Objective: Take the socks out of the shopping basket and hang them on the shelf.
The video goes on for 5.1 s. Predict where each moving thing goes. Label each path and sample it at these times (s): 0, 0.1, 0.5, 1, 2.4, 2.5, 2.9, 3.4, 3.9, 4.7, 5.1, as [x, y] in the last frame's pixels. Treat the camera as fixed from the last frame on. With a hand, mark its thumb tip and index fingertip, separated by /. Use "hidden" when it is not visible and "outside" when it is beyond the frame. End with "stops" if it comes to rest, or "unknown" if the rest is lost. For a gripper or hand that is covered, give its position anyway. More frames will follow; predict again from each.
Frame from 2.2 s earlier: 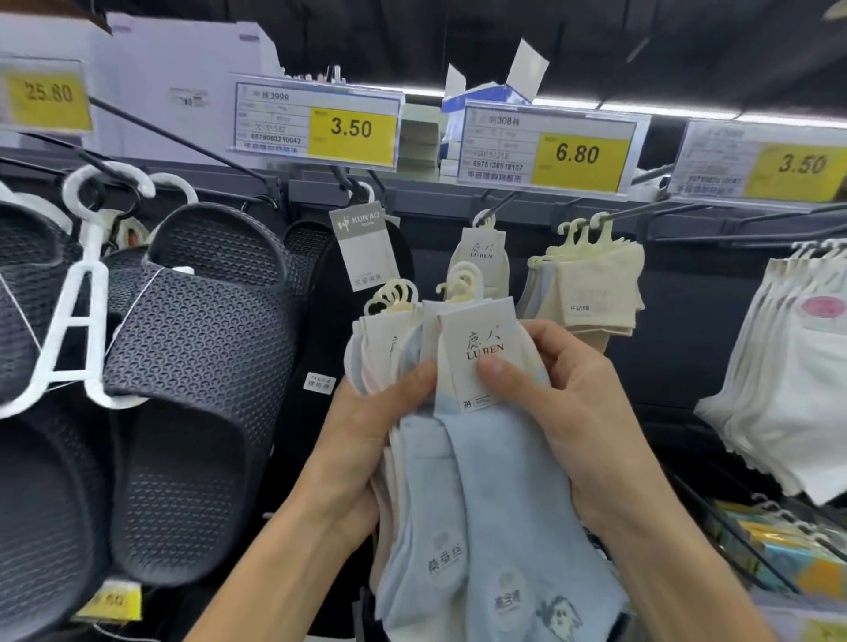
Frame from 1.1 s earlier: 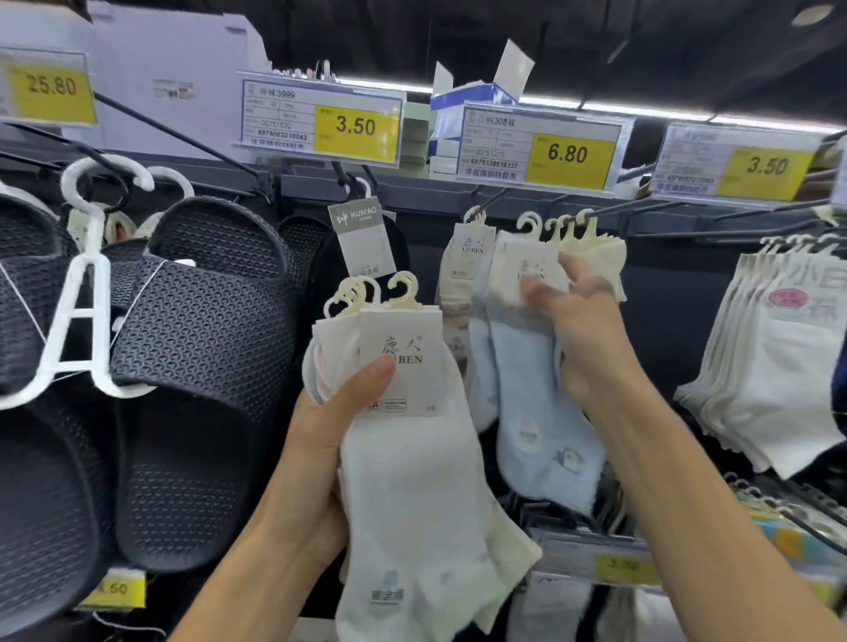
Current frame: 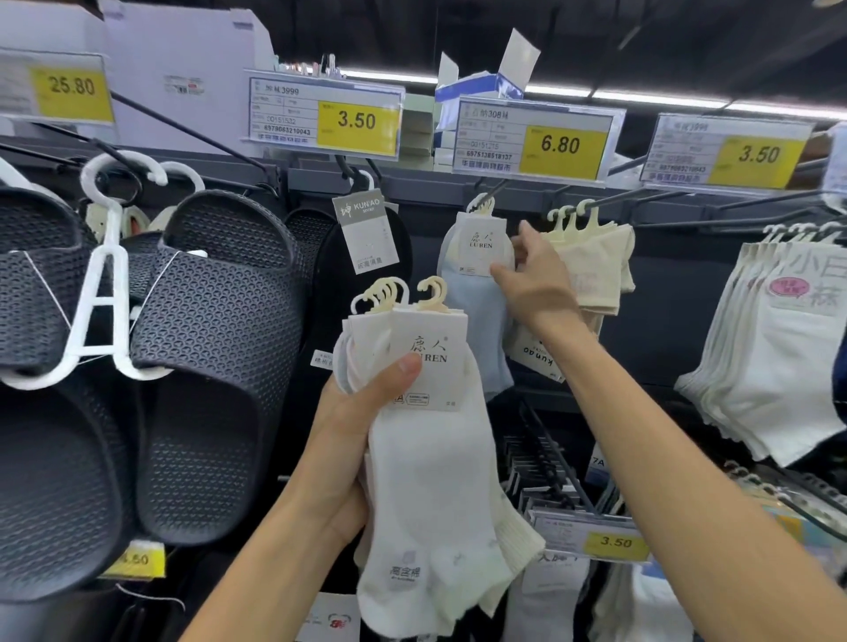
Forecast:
light blue socks: [476, 294] [471, 277] [471, 277] [471, 277] [471, 277] [471, 277] hidden hidden hidden hidden hidden
white ankle socks: [430, 470] [428, 469] [458, 476] [465, 488] [461, 466] [459, 448] [490, 300] [486, 299] [453, 285] [453, 285] hidden
pale pink and cream socks: hidden hidden hidden [386, 466] [367, 457] [372, 447] [399, 462] [401, 463] [422, 463] [519, 356] [484, 300]
grey and cream socks: hidden hidden hidden hidden hidden hidden hidden hidden hidden [395, 452] [413, 458]
left hand: [423, 375]/[426, 336] [421, 372]/[419, 335] [415, 361]/[443, 343] [404, 364]/[412, 340] [405, 355]/[390, 319] [392, 355]/[382, 322] [388, 367]/[381, 333] [393, 375]/[388, 340] [387, 356]/[420, 340] [395, 362]/[400, 341] [422, 374]/[427, 354]
right hand: [493, 262]/[516, 220] [500, 256]/[511, 222] [460, 376]/[471, 337] [474, 379]/[467, 332] [463, 360]/[449, 329] [479, 340]/[467, 320] [513, 241]/[504, 216] [496, 247]/[503, 210] [415, 388]/[433, 328] [532, 281]/[542, 255] [489, 241]/[513, 194]

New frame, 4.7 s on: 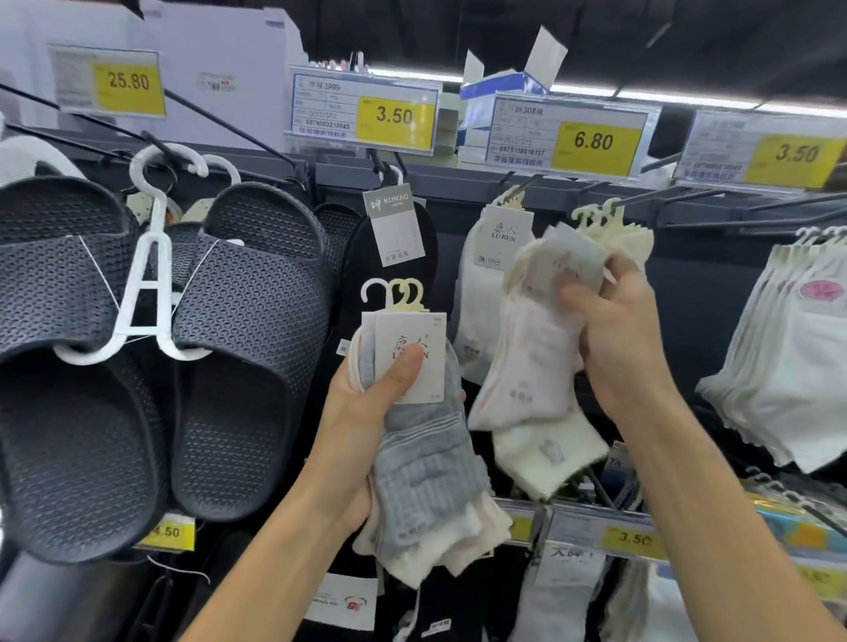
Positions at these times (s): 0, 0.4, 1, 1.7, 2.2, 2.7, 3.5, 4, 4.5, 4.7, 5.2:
pale pink and cream socks: [540, 351] [505, 295] [506, 269] [506, 269] hidden hidden hidden hidden hidden hidden hidden
grey and cream socks: [421, 437] [438, 443] [442, 447] [489, 440] [530, 290] [512, 298] [491, 283] stops
peach ankle socks: hidden hidden hidden [418, 420] [439, 448] [436, 439] [448, 449] [433, 470] [432, 468] [416, 463] [417, 450]
left hand: [422, 350]/[426, 331] [448, 363]/[451, 345] [446, 350]/[452, 331] [437, 340]/[449, 325] [430, 355]/[440, 341] [437, 347]/[447, 330] [486, 360]/[500, 340] [473, 369]/[488, 361] [461, 367]/[468, 369] [472, 375]/[467, 390] [481, 376]/[480, 385]
right hand: [555, 277]/[566, 252] [512, 237]/[538, 191] [444, 366]/[460, 305] [494, 347]/[493, 323] [534, 230]/[554, 189] [518, 250]/[546, 193] [488, 301]/[476, 260] [483, 336]/[479, 301] [463, 333]/[467, 310] [473, 357]/[474, 336] [494, 363]/[485, 341]

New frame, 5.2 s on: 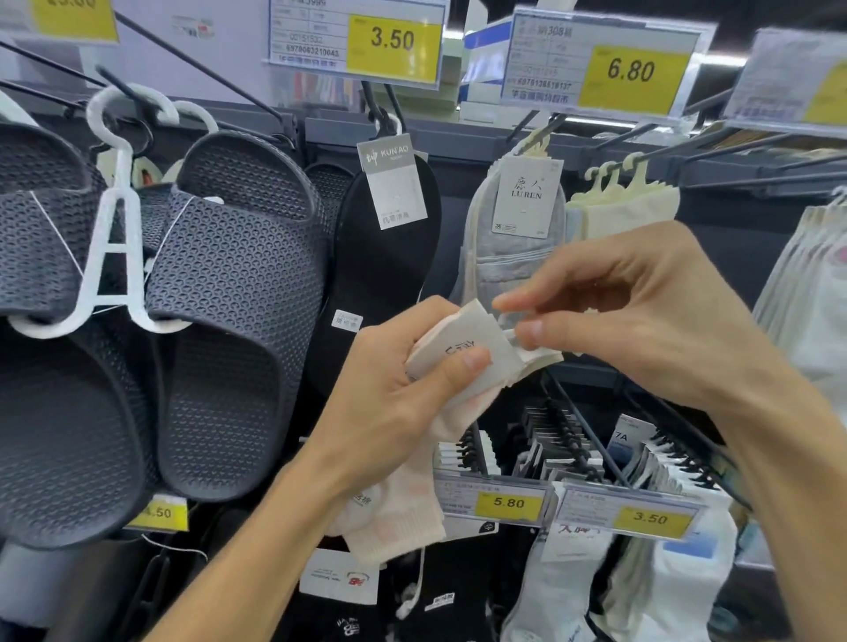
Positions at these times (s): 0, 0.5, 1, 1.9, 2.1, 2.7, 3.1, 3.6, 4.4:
peach ankle socks: [423, 430] [419, 426] [420, 428] [533, 267] [518, 279] hidden hidden hidden hidden
left hand: [495, 348]/[493, 358] [485, 335]/[485, 344] [474, 326]/[478, 335] [500, 367]/[495, 336] [489, 380]/[483, 340] outside outside unknown
right hand: [509, 334]/[501, 309] [494, 305]/[499, 298] [488, 305]/[479, 305] [566, 153]/[573, 132] [544, 171]/[551, 129] outside unknown

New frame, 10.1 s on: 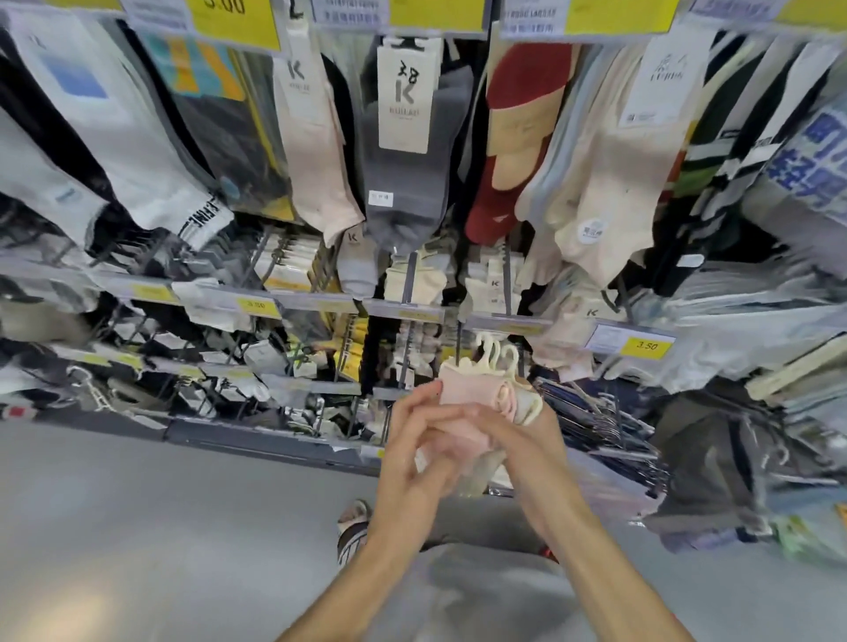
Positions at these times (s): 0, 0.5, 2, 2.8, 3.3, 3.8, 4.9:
folded pink socks: [470, 410] [433, 437] [413, 407] [400, 431] [433, 376] [408, 299] [421, 292]
cream cartoon socks: [516, 404] hidden [413, 365] [386, 388] [359, 396] [362, 406] [412, 398]
left hand: [455, 459]/[469, 409] [432, 400]/[434, 385] [389, 362]/[403, 353] [348, 377]/[351, 379] [318, 367]/[319, 366] [328, 365]/[327, 367] [395, 365]/[400, 362]
right hand: [462, 410]/[467, 388] [446, 392]/[455, 361] [422, 375]/[428, 354] [404, 396]/[407, 387] [450, 356]/[457, 340] [423, 294]/[432, 281] [430, 358]/[429, 342]

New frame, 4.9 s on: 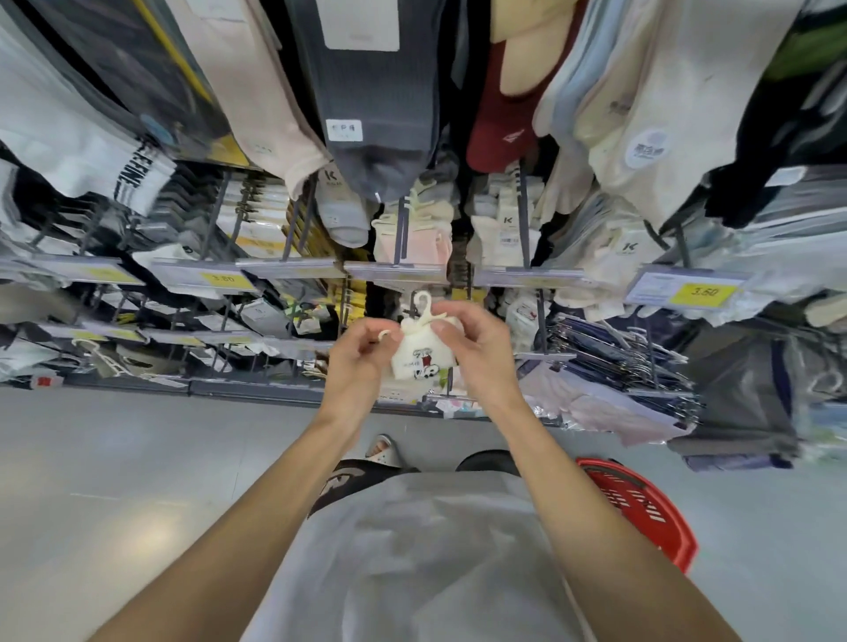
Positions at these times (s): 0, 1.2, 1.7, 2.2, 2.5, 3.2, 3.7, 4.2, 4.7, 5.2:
cream cartoon socks: [421, 355] [403, 277] hidden hidden hidden hidden hidden hidden hidden hidden
bunch of black socks: hidden [589, 507] [589, 507] [589, 507] [586, 499] [698, 549] outside hidden hidden hidden
left hand: [395, 333]/[400, 332] [395, 488]/[400, 483] [511, 553]/[510, 556] [571, 554]/[573, 548] [573, 554]/[575, 553] [658, 551]/[693, 565] outside/[633, 581] unknown
right hand: [434, 322]/[431, 306] [478, 505]/[473, 490] [549, 635]/[550, 624] [578, 531]/[572, 534] [600, 499]/[593, 509] [664, 550]/[696, 535] outside unknown

